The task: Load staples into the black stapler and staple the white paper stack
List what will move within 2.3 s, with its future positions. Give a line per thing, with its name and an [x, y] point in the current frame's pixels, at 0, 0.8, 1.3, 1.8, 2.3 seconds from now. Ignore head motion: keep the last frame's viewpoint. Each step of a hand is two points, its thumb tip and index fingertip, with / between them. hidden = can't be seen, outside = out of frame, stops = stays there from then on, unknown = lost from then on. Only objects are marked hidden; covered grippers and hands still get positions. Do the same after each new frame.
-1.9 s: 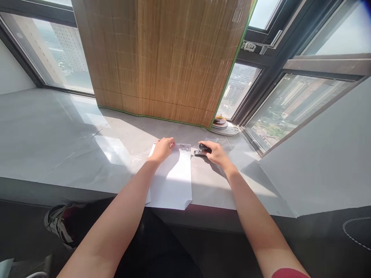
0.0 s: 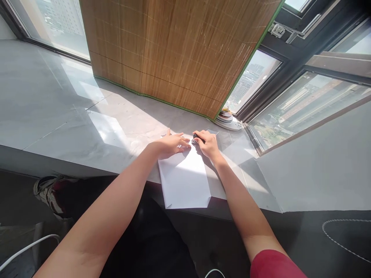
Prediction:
black stapler: [198, 140] [196, 139] [195, 139] [193, 139] [206, 134]
right hand: [196, 137]/[191, 135] [194, 138]/[190, 136] [194, 138]/[190, 136] [191, 141]/[189, 142] [206, 135]/[209, 136]

